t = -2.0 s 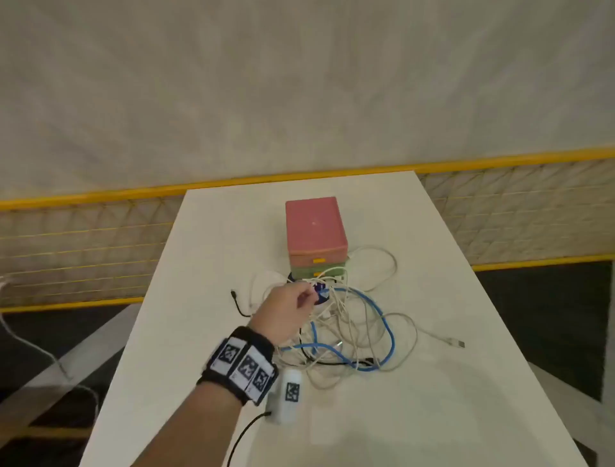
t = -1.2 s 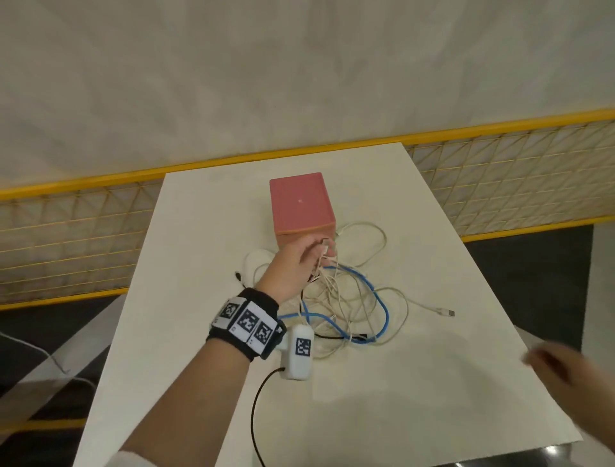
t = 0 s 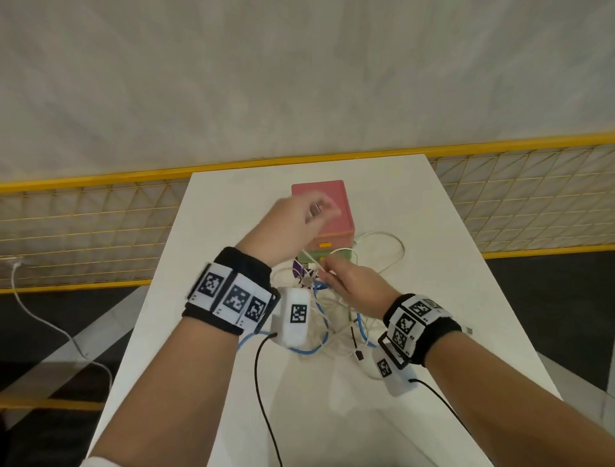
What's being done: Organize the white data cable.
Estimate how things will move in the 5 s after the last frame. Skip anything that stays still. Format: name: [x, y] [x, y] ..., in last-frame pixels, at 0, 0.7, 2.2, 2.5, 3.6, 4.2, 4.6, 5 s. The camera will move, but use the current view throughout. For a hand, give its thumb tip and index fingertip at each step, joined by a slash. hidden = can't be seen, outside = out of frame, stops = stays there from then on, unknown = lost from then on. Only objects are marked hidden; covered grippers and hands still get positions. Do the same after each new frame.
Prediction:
white data cable: [310, 258] [324, 239] [319, 239] [335, 254] [193, 202] [274, 268] [230, 263] [231, 269]
black data cable: [353, 335] [353, 335] [353, 335] [353, 335] [353, 335] [353, 335] [353, 335] [311, 301]
left hand: [337, 209]/[335, 210] [321, 217]/[314, 242] [304, 220]/[305, 219] [335, 237]/[318, 248] [256, 190]/[254, 168] [275, 219]/[274, 213] [293, 243]/[283, 217] [302, 256]/[300, 236]
right hand: [322, 275]/[328, 278] [332, 262]/[329, 255] [340, 262]/[346, 267] [335, 263]/[338, 259] [352, 278]/[356, 281] [344, 299]/[343, 285] [386, 283]/[376, 277] [363, 291]/[357, 290]

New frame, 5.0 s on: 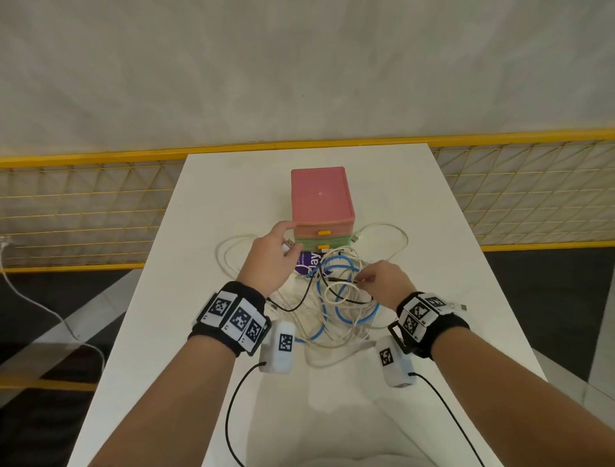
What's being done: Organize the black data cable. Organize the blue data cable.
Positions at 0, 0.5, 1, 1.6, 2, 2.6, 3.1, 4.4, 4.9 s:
white data cable: [227, 254] [242, 259] [244, 260] [236, 258] [234, 255] [260, 267] [266, 269] [198, 289] [212, 275]
black data cable: [309, 289] [348, 299] [348, 287] [349, 270] [313, 234] [315, 236] [310, 227] [199, 269] [224, 268]
blue data cable: [340, 294] [340, 294] [340, 294] [340, 294] [340, 294] [340, 294] [340, 294] [259, 350] [299, 356]
left hand: [300, 243]/[299, 223] [329, 253]/[334, 245] [333, 272]/[343, 269] [315, 220]/[302, 210] [310, 192]/[320, 196] [287, 215]/[271, 236] [291, 193]/[278, 209] [252, 249]/[262, 258] [285, 227]/[288, 244]
right hand: [361, 280]/[354, 279] [353, 259]/[348, 255] [348, 280]/[348, 278] [365, 234]/[358, 235] [321, 252]/[314, 264] [348, 247]/[344, 257] [325, 242]/[322, 250] [273, 272]/[284, 276] [295, 264]/[293, 282]

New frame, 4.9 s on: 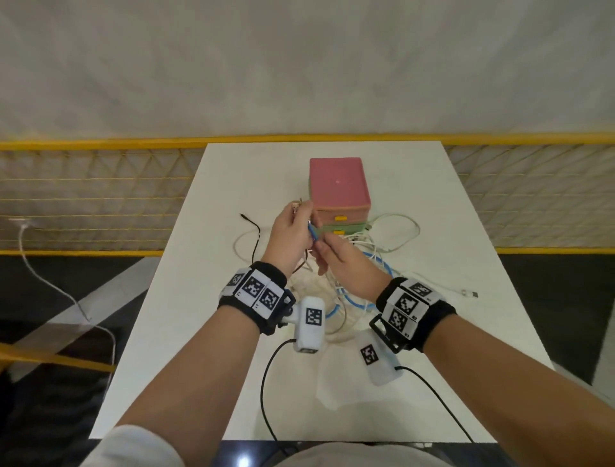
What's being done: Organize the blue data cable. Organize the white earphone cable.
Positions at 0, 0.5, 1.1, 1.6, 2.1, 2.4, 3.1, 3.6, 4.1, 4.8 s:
white data cable: [241, 246] [277, 248] [290, 246] [259, 242] [258, 241] hidden hidden hidden hidden [243, 245]
black data cable: [257, 236] [251, 249] [256, 241] [260, 235] [258, 235] hidden hidden hidden hidden [262, 230]
blue data cable: [346, 284] [337, 261] [349, 205] [346, 277] [352, 268] [331, 207] [314, 204] [278, 214] [266, 220] [265, 216]
white earphone cable: hidden hidden hidden hidden hidden [324, 294] [324, 294] [308, 294] [301, 304] [334, 281]
left hand: [310, 204]/[312, 220] [295, 172]/[296, 183] [305, 165]/[301, 159] [363, 244]/[348, 244] [356, 234]/[355, 215] [306, 190]/[293, 196] [308, 204]/[296, 208] [281, 200]/[278, 214] [283, 223]/[276, 225] [334, 214]/[331, 217]
right hand: [317, 240]/[316, 256] [364, 255]/[369, 268] [369, 257]/[374, 271] [357, 246]/[355, 253] [361, 242]/[363, 252] [378, 252]/[380, 264] [354, 236]/[357, 245] [311, 260]/[309, 263] [312, 274]/[308, 271] [331, 223]/[330, 217]

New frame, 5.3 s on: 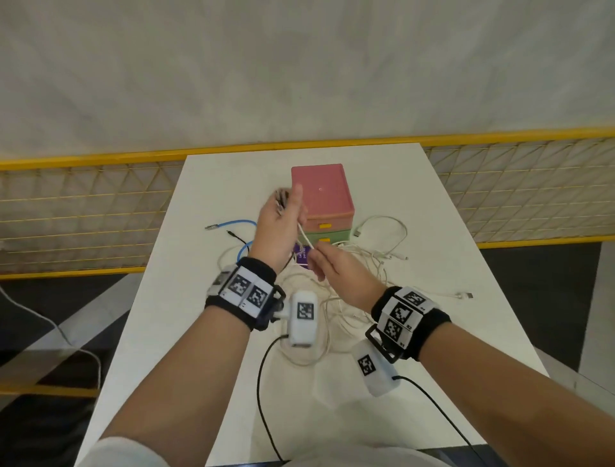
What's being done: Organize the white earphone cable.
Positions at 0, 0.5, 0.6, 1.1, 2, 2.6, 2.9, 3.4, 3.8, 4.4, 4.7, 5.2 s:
black data cable: [238, 239] [247, 238] [248, 241] [253, 253] [253, 244] [256, 255] [258, 247] [251, 237] [253, 240] [256, 244] [245, 233] [244, 229]
blue data cable: [242, 236] [255, 239] [267, 256] [255, 254] [250, 249] [257, 255] [256, 253] [251, 237] [252, 249] [255, 245] [241, 228] [236, 216]
white earphone cable: [307, 241] [337, 233] [333, 225] [351, 251] [354, 244] [354, 257] [359, 251] [343, 249] [327, 227] [344, 249] [329, 233] [291, 253]
left hand: [299, 181]/[301, 205] [331, 250]/[308, 260] [306, 200]/[294, 217] [364, 256]/[344, 258] [339, 221]/[319, 227] [358, 251]/[340, 252] [346, 236]/[329, 245] [328, 221]/[313, 231] [300, 199]/[295, 197] [346, 251]/[338, 245] [315, 226]/[305, 232] [290, 227]/[273, 198]
right hand: [313, 251]/[314, 270] [359, 227]/[357, 244] [361, 241]/[362, 255] [355, 250]/[348, 258] [362, 259]/[361, 270] [357, 261]/[348, 257] [366, 268]/[360, 243] [362, 266]/[375, 252] [353, 259]/[350, 274] [352, 257]/[350, 268] [344, 261]/[345, 265] [338, 214]/[320, 179]

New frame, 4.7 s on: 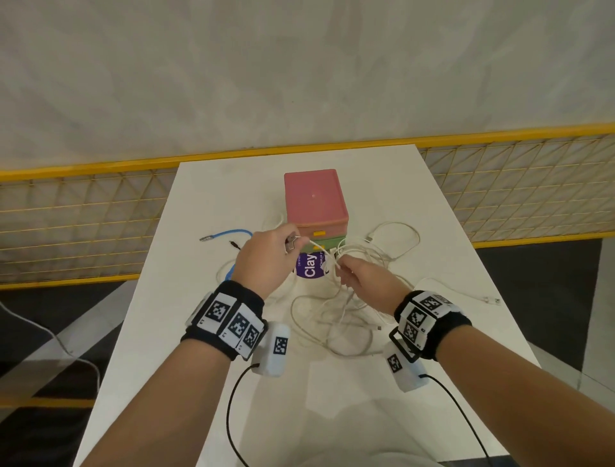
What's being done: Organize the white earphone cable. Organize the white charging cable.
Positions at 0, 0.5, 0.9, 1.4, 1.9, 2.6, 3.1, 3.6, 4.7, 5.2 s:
black data cable: [235, 246] [235, 241] [242, 239] [246, 239] [250, 261] hidden hidden hidden hidden [242, 262]
blue data cable: [231, 241] [226, 228] [238, 248] [241, 249] [249, 254] [248, 251] [240, 243] [266, 274] [231, 236] [244, 264]
white earphone cable: [319, 246] [280, 276] [287, 279] [288, 281] hidden hidden hidden hidden hidden hidden
white charging cable: [396, 239] [396, 239] [377, 241] [381, 245] [376, 258] [347, 256] [339, 201] [333, 179] [332, 217] [339, 241]
left hand: [306, 236]/[297, 242] [282, 238]/[264, 208] [298, 232]/[287, 243] [306, 225]/[300, 225] [340, 231]/[336, 229] [342, 246]/[338, 228] [332, 223]/[322, 185] [286, 170]/[267, 156] [320, 213]/[305, 219] [354, 245]/[341, 234]
right hand: [338, 271]/[340, 275] [332, 222]/[312, 186] [389, 239]/[367, 229] [384, 213]/[386, 208] [328, 249]/[321, 232] [348, 253]/[352, 267] [359, 237]/[355, 248] [374, 231]/[370, 240] [362, 232]/[359, 244] [354, 242]/[335, 242]

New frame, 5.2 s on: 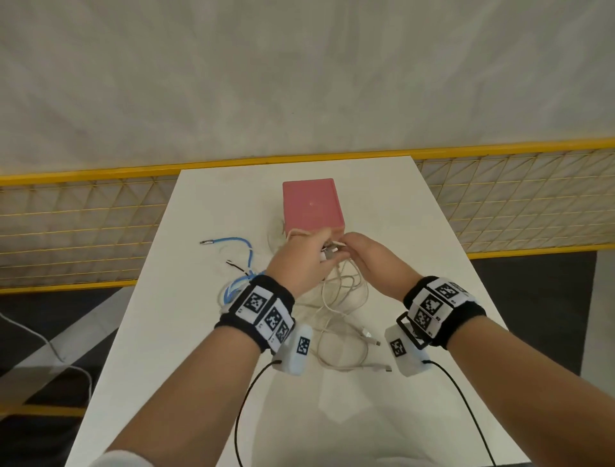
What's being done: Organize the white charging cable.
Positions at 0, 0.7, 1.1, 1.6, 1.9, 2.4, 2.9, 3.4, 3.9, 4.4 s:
black data cable: [238, 268] [238, 265] hidden hidden hidden [239, 274] [239, 273] [252, 281] [263, 282] [258, 283]
blue data cable: [240, 270] [240, 263] [259, 286] [256, 295] [255, 299] [238, 284] [237, 276] [257, 284] [267, 283] [265, 283]
white charging cable: [332, 246] [316, 246] [294, 234] [297, 220] [251, 198] [294, 242] [320, 230] [322, 232] [318, 234] [324, 230]
white USB cable: [341, 339] [341, 339] [341, 339] [341, 339] [341, 339] [341, 332] [338, 325] [329, 302] [337, 253] [339, 255]
left hand: [349, 252]/[336, 241] [340, 249]/[319, 253] [302, 217]/[293, 233] [297, 232]/[272, 186] [281, 250]/[267, 253] [312, 276]/[296, 283] [320, 246]/[319, 244] [283, 202]/[270, 214] [269, 187]/[261, 192] [272, 191]/[262, 196]
right hand: [349, 249]/[331, 249] [358, 257]/[355, 264] [378, 278]/[354, 256] [315, 217]/[309, 219] [308, 254]/[291, 254] [357, 305]/[353, 319] [317, 263]/[307, 268] [356, 264]/[358, 278] [356, 258]/[357, 273] [360, 261]/[358, 275]

